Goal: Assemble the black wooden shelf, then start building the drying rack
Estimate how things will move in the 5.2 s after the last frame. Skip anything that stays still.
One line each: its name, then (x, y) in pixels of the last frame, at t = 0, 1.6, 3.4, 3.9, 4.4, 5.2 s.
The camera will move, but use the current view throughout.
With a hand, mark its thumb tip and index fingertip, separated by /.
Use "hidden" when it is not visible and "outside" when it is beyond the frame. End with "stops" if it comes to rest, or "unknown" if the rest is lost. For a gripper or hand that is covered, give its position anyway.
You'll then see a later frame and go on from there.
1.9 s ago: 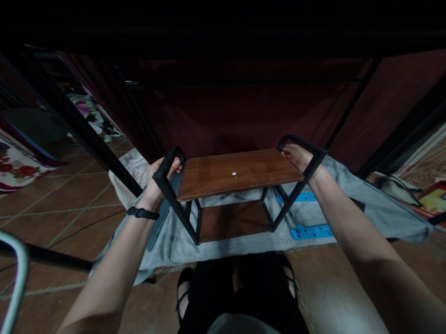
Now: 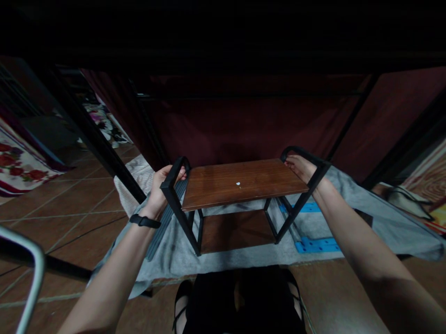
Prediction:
wooden shelf with black metal frame: (238, 186) (237, 186) outside (412, 310) (371, 289) (374, 291)
left hand: (188, 172)/(185, 170) (170, 170)/(176, 172) outside (387, 294)/(380, 290) unknown
right hand: (282, 160)/(287, 161) (300, 155)/(296, 158) outside outside (439, 267)/(437, 273) (439, 270)/(431, 270)

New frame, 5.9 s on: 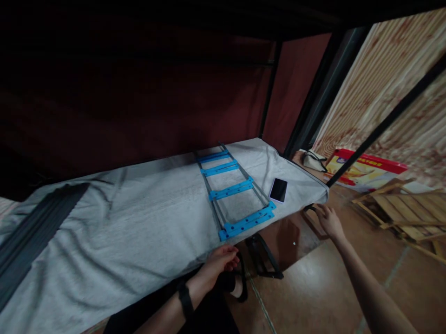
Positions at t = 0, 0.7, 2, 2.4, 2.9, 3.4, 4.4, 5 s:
wooden shelf with black metal frame: (293, 244) (263, 247) stops
gray rack side frame with blue crossbars: (228, 184) (224, 187) (133, 229) (133, 229) (138, 228) (142, 228) (148, 226) (155, 225)
left hand: (238, 253)/(237, 253) (180, 256)/(183, 254) (87, 272)/(95, 268) (86, 272)/(89, 268) (98, 279)/(94, 270) (97, 278)/(98, 266) (89, 275)/(95, 263) outside/(2, 304)
right hand: (318, 210)/(316, 206) (266, 199)/(266, 199) (182, 247)/(188, 245) (178, 249)/(187, 246) (178, 250)/(186, 244) stops

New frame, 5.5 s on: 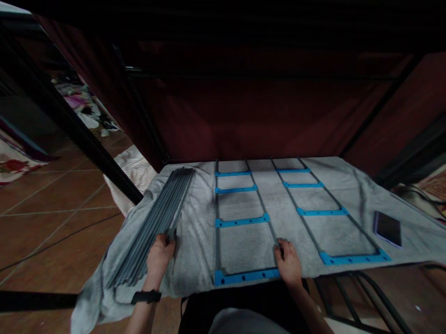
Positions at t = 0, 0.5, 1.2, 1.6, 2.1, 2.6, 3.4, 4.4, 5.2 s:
gray metal rod: (180, 208) (260, 207) (319, 186) (325, 132) (294, 114) (280, 111) hidden (265, 126) (265, 126)
left hand: (172, 241)/(169, 240) (238, 253)/(239, 252) (208, 225)/(208, 218) (214, 229)/(210, 216) (217, 231)/(216, 219) (216, 231)/(216, 219) (216, 231)/(216, 219) (200, 228)/(203, 219) (186, 220)/(186, 225)
right hand: (278, 248)/(277, 242) (270, 236)/(266, 233) (306, 189)/(306, 189) (283, 164)/(285, 174) (265, 157)/(268, 165) (259, 159)/(261, 167) unknown

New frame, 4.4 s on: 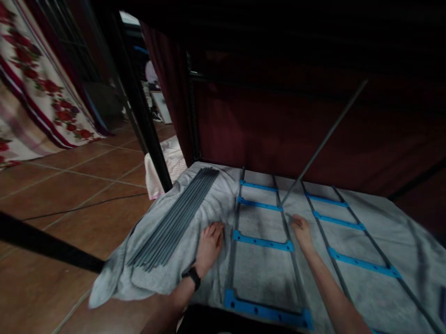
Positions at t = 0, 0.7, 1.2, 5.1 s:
gray metal rod: hidden (214, 193) (338, 217) (316, 149)
left hand: (219, 234)/(223, 225) (208, 222)/(207, 227) (269, 266)/(274, 255) (228, 223)/(229, 214)
right hand: (292, 221)/(293, 216) (302, 252)/(298, 245) (278, 249)/(272, 248) (287, 206)/(287, 208)

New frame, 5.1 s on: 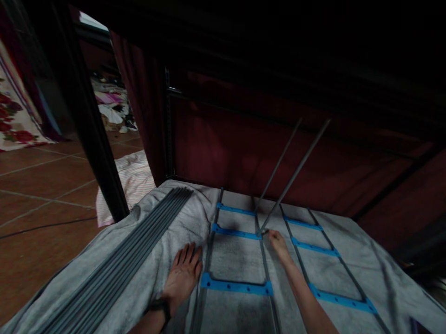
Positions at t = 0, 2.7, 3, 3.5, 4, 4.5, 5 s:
gray rack side frame with blue crossbars: (237, 269) hidden (155, 218) stops
gray rack side frame with blue crossbars: (334, 286) (334, 286) (338, 284) (339, 303) (345, 298) (350, 300) (348, 295)
gray metal rod: (294, 176) (245, 246) (243, 244) (231, 239) (226, 238) stops
right hand: (267, 239)/(268, 241) outside/(327, 320) outside/(327, 331) outside outside (334, 284)/(333, 283) unknown

